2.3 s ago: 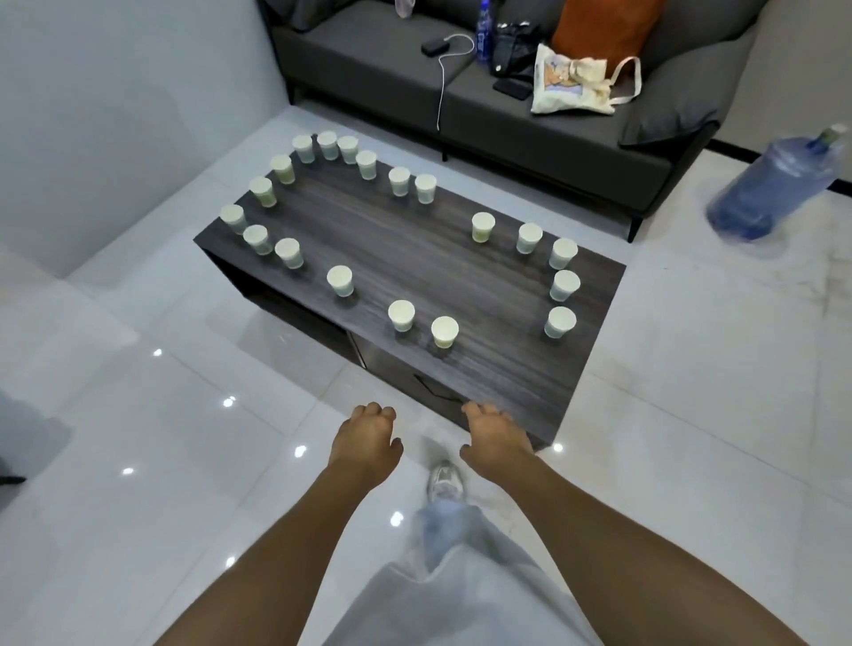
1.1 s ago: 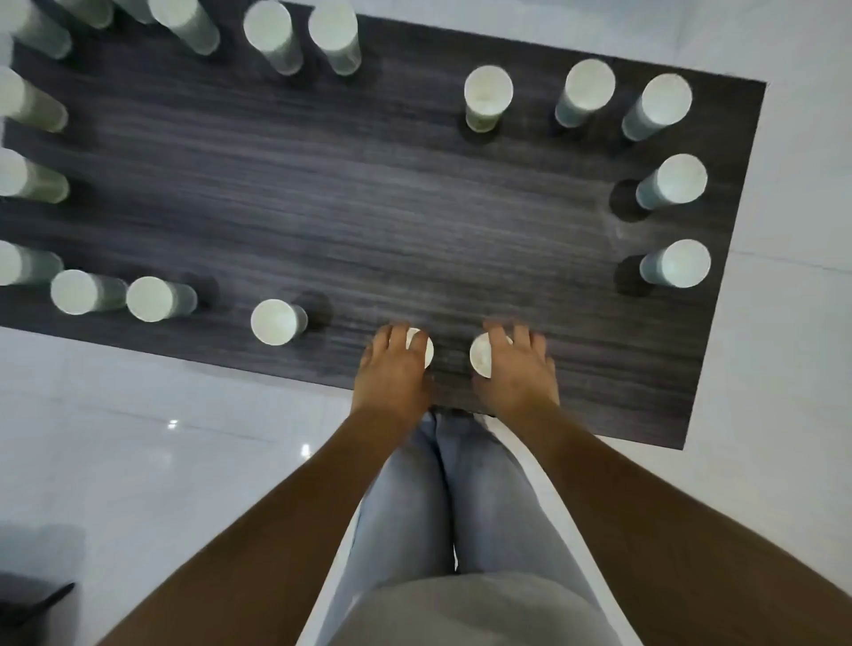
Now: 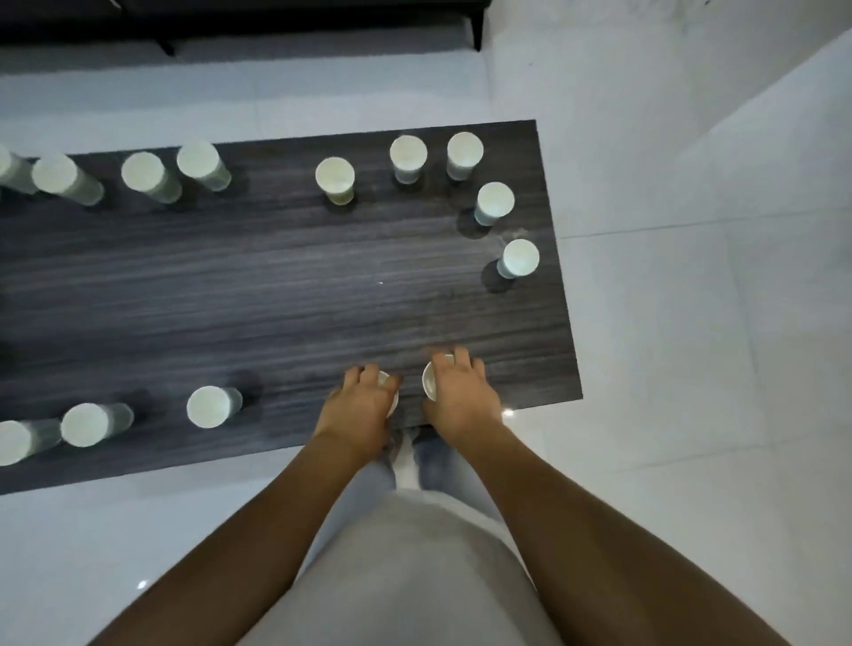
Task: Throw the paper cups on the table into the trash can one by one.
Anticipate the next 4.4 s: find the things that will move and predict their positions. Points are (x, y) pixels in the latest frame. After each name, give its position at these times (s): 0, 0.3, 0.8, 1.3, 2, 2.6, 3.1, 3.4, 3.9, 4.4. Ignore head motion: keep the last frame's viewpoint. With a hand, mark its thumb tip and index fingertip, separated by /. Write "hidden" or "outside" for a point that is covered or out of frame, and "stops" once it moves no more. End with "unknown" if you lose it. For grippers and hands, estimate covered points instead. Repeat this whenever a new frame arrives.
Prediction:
white and blue paper cup: (387, 394) (441, 429) (681, 636) outside outside outside outside outside outside outside
white and green paper cup: (434, 380) (503, 450) outside outside outside outside outside outside outside outside
left hand: (385, 419)/(398, 370) (434, 456)/(454, 409) (662, 636)/(703, 611) outside outside outside outside outside outside outside
right hand: (435, 402)/(433, 353) (485, 465)/(515, 411) outside outside outside outside outside outside outside outside

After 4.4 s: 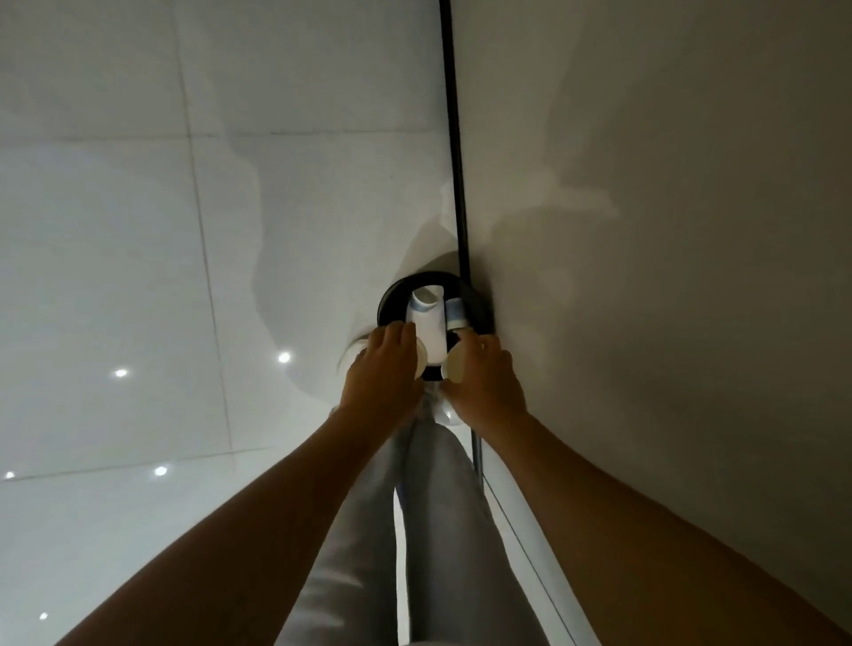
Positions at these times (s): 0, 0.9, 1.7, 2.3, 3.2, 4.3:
white and blue paper cup: (417, 357) (427, 320) (408, 323) (408, 323) hidden hidden
white and green paper cup: (454, 364) (439, 315) (385, 423) outside hidden hidden
left hand: (424, 378)/(407, 319) (431, 332)/(426, 296) (340, 367)/(326, 329) outside outside outside
right hand: (435, 380)/(462, 332) (429, 329)/(444, 293) (384, 361)/(382, 296) outside outside outside

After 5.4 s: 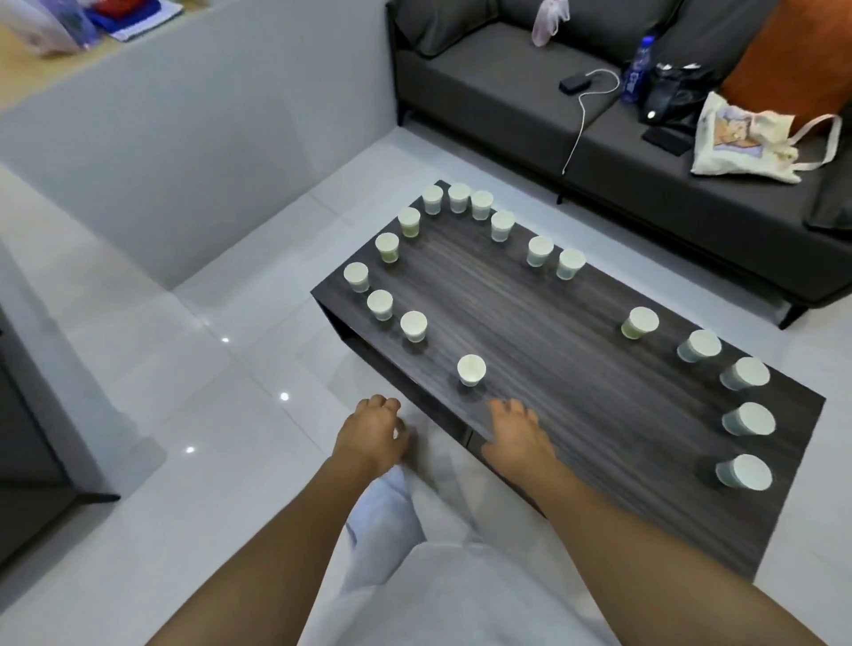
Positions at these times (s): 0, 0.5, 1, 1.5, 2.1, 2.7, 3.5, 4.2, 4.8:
white and blue paper cup: (414, 326) (414, 326) (414, 326) (418, 330) (465, 317) (471, 367) outside hidden hidden
white and blue paper cup: (471, 370) (471, 370) (471, 370) (468, 370) (484, 350) (467, 436) outside hidden hidden
left hand: (404, 426)/(395, 405) (399, 314)/(404, 298) (414, 318)/(422, 302) (410, 342)/(429, 325) (454, 324)/(483, 311) (458, 371)/(501, 374) outside unknown
right hand: (487, 440)/(491, 404) (445, 351)/(462, 331) (457, 356)/(473, 342) (458, 380)/(470, 361) (471, 356)/(493, 339) (453, 430)/(497, 435) outside unknown

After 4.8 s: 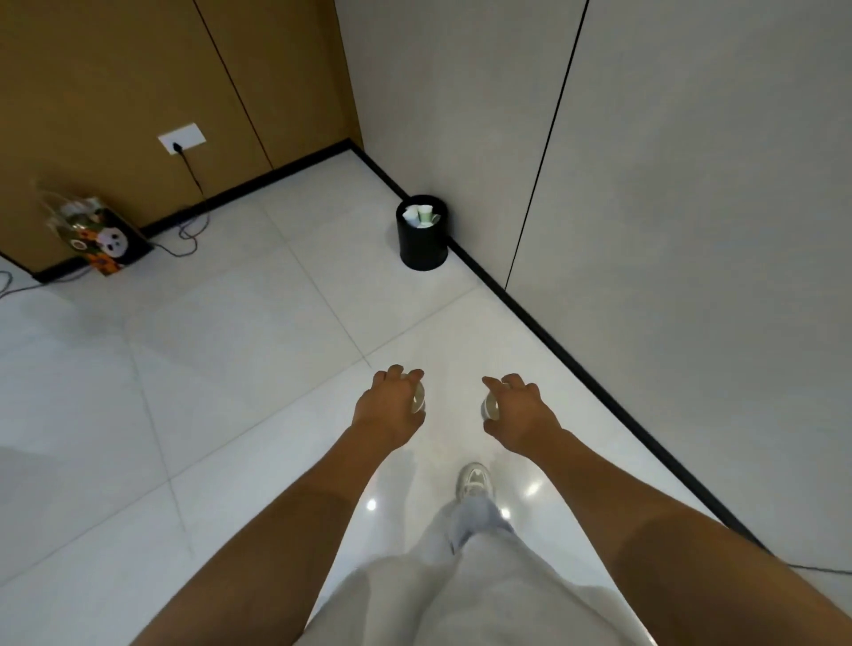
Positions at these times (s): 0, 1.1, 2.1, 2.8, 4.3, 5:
white and blue paper cup: (417, 396) (404, 128) (402, 170) (411, 206) (390, 121) hidden
white and blue paper cup: (491, 406) (451, 129) (420, 168) (421, 204) (401, 116) hidden
left hand: (421, 405)/(419, 366) (408, 134)/(403, 122) (409, 179)/(398, 174) (418, 216)/(412, 207) (378, 160)/(362, 166) (390, 343)/(374, 366)
right hand: (489, 421)/(486, 375) (448, 139)/(450, 125) (420, 176)/(418, 170) (421, 213)/(419, 206) (384, 150)/(366, 152) (376, 315)/(346, 334)

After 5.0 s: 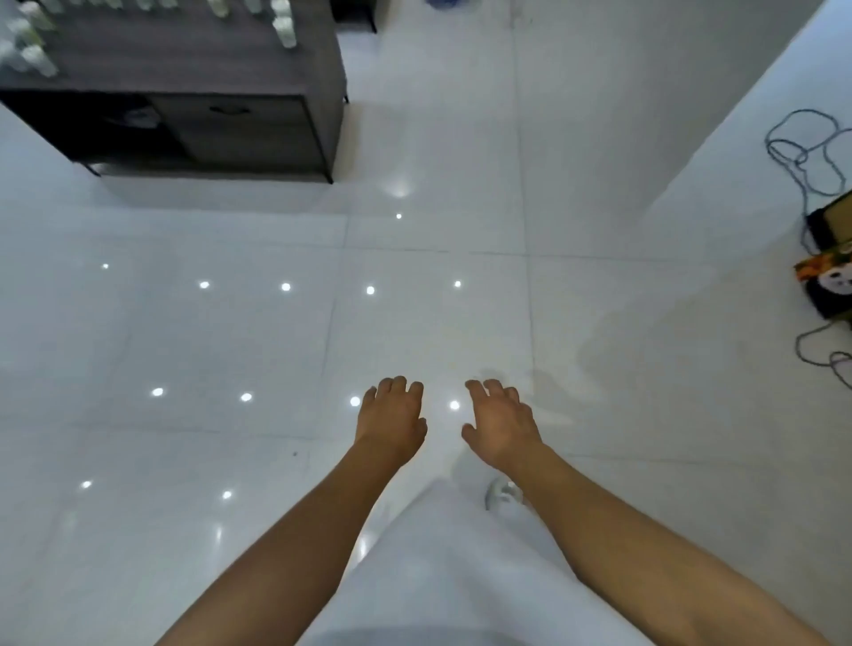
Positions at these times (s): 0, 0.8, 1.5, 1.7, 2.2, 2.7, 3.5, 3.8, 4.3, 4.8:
white and blue paper cup: (13, 57) (13, 57) (13, 57) (13, 57) (13, 57) (13, 57) (13, 57) (13, 57) (24, 54) (5, 23)
white and blue paper cup: (40, 61) (40, 61) (40, 61) (40, 61) (40, 61) (40, 61) (40, 61) (40, 61) (44, 59) (20, 27)
left hand: (422, 411)/(416, 383) (273, 190)/(263, 182) (100, 93)/(96, 89) (86, 75)/(83, 73) (19, 10)/(14, 11) outside outside outside (23, 55)/(30, 43) outside/(9, 15)
right hand: (466, 420)/(469, 379) (320, 194)/(315, 174) (145, 94)/(143, 80) (129, 71)/(129, 60) (64, 7)/(62, 2) outside outside (11, 23)/(22, 21) (30, 62)/(46, 53) (10, 28)/(29, 20)

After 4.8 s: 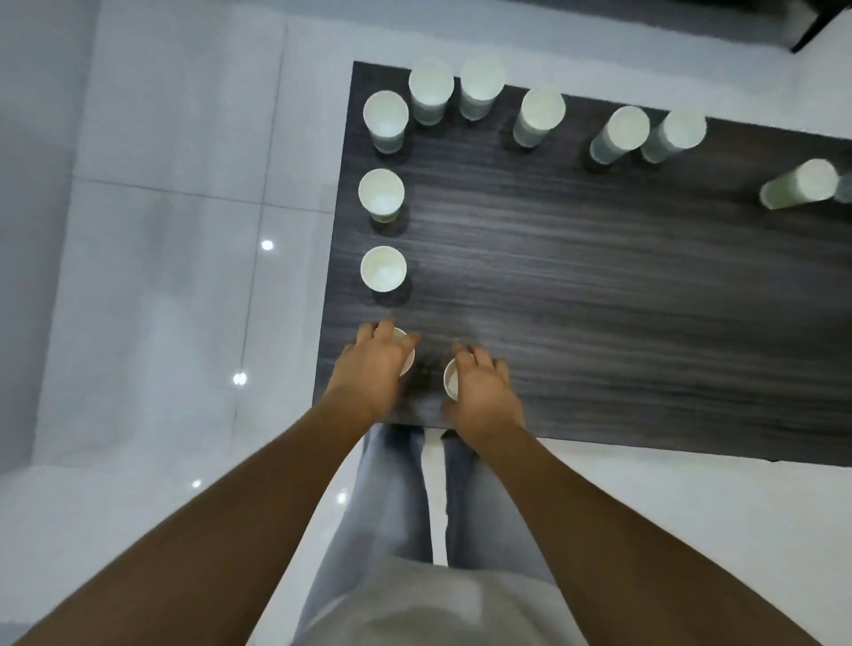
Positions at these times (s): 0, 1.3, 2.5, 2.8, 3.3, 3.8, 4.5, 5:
white and blue paper cup: (401, 352) outside outside outside outside outside outside outside
white and blue paper cup: (455, 380) outside outside outside outside outside outside outside
left hand: (390, 376)/(412, 330) outside outside outside outside outside outside outside
right hand: (448, 400)/(457, 339) outside outside outside outside outside outside outside

